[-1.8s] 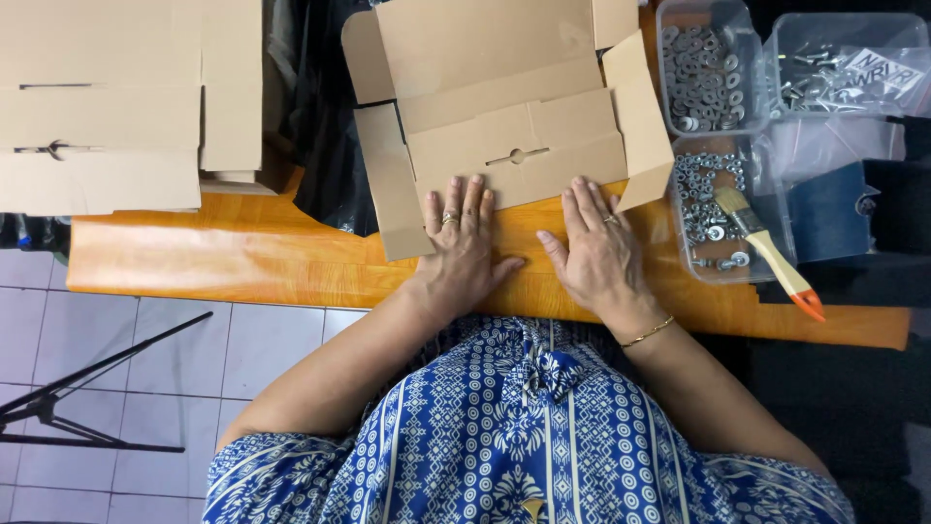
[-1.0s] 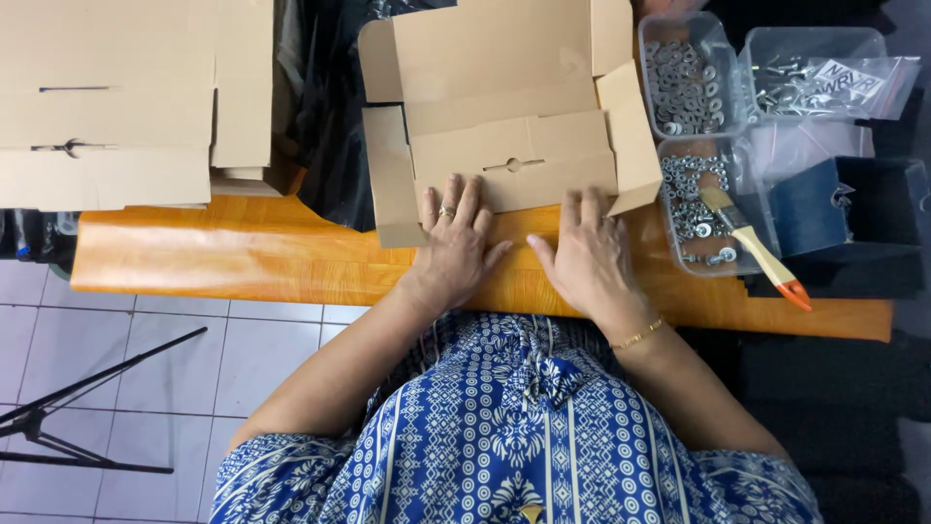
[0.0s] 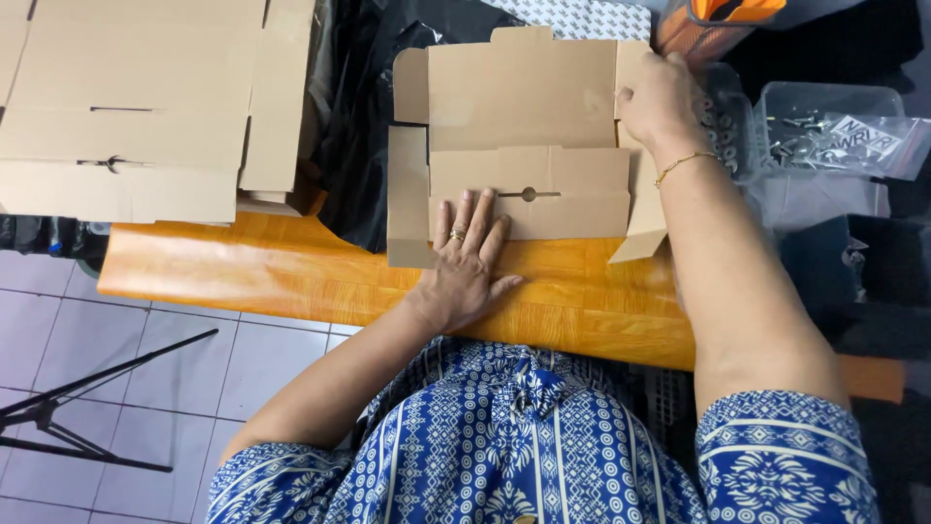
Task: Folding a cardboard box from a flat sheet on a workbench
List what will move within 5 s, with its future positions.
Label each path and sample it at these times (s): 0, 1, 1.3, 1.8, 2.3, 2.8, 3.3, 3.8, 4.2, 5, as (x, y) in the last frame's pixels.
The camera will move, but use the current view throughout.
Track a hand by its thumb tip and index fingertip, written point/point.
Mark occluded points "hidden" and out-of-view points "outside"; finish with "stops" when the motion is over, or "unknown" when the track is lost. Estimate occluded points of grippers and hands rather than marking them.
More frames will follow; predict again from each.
brown cardboard mailer box: (524, 141) (524, 93) (516, 104) (515, 77) (527, 86) (523, 102) (526, 91) (528, 99) (534, 92) (528, 108)
left hand: (525, 279)/(506, 217) (532, 238)/(510, 170) (516, 236)/(496, 168) (365, 244)/(375, 146) (410, 168)/(400, 160) (454, 197)/(445, 202) (461, 221)/(453, 194) (435, 189)/(412, 190) (422, 200)/(415, 195) (435, 207)/(427, 199)
right hand: (625, 87)/(645, 77) (566, 95)/(596, 56) (529, 122)/(539, 103) (562, 163)/(560, 158) (581, 200)/(575, 197) (567, 215)/(568, 218) (570, 183)/(567, 165) (676, 264)/(655, 216) (655, 214)/(660, 205) (650, 239)/(653, 220)

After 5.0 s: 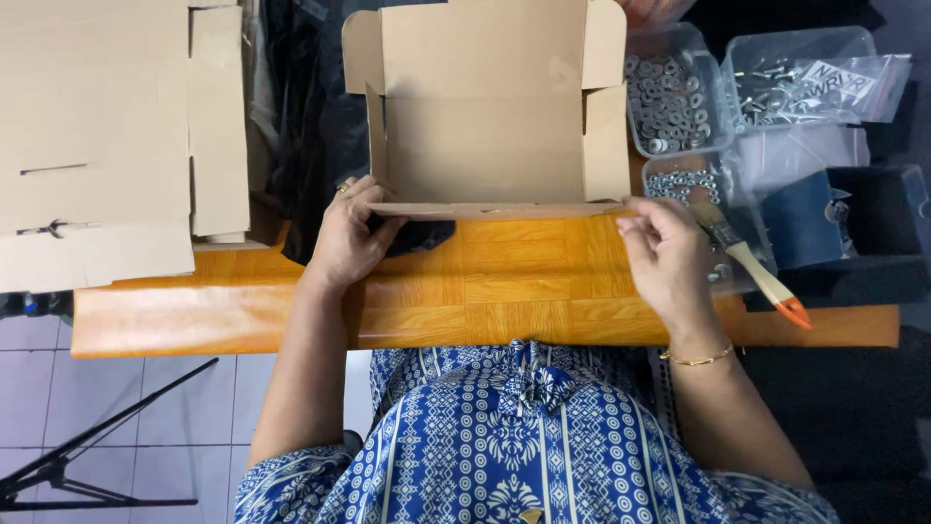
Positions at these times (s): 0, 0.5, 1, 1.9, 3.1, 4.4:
brown cardboard mailer box: (484, 105) (481, 101) (477, 106) (490, 123) (486, 124) (496, 126)
right hand: (628, 223)/(629, 203) (602, 208)/(615, 182) (574, 223)/(582, 197) (591, 138)/(624, 107) (591, 136)/(598, 119) (614, 221)/(612, 233)

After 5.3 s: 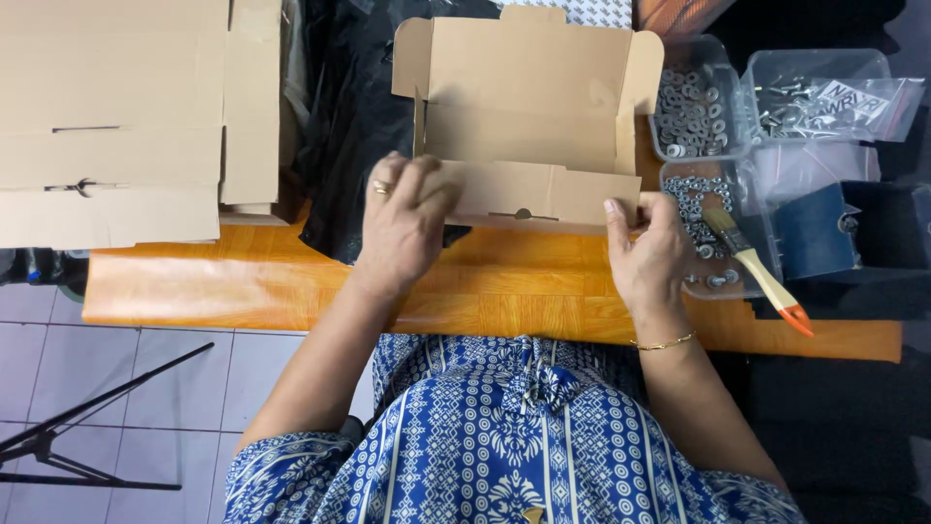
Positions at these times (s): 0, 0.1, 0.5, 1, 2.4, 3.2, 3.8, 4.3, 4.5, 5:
left hand: (448, 192)/(454, 195) (460, 203)/(465, 204) (478, 216)/(478, 192) (480, 218)/(474, 204) (511, 224)/(502, 223) (499, 230)/(495, 225) (479, 226)/(471, 219) (476, 232)/(458, 222) (484, 230)/(458, 221) (484, 233)/(457, 220)
right hand: (609, 206)/(636, 206) (611, 209)/(648, 193) (602, 207)/(621, 195) (550, 234)/(553, 198) (534, 223)/(557, 223) (528, 244)/(535, 231) (522, 231)/(531, 232) (504, 239)/(507, 231) (506, 231)/(499, 225) (506, 227)/(500, 221)

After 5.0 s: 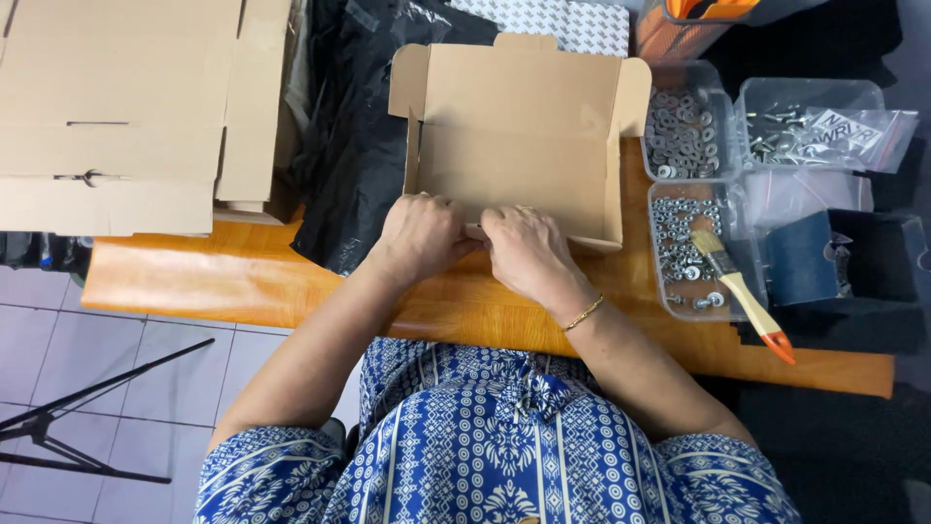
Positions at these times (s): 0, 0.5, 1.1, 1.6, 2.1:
left hand: (475, 245)/(449, 231) (469, 243)/(448, 236) (468, 241)/(452, 233) (477, 244)/(465, 237) (480, 240)/(470, 236)
right hand: (496, 241)/(490, 234) (492, 248)/(493, 239) (484, 254)/(496, 241) (499, 254)/(506, 242) (521, 251)/(550, 243)

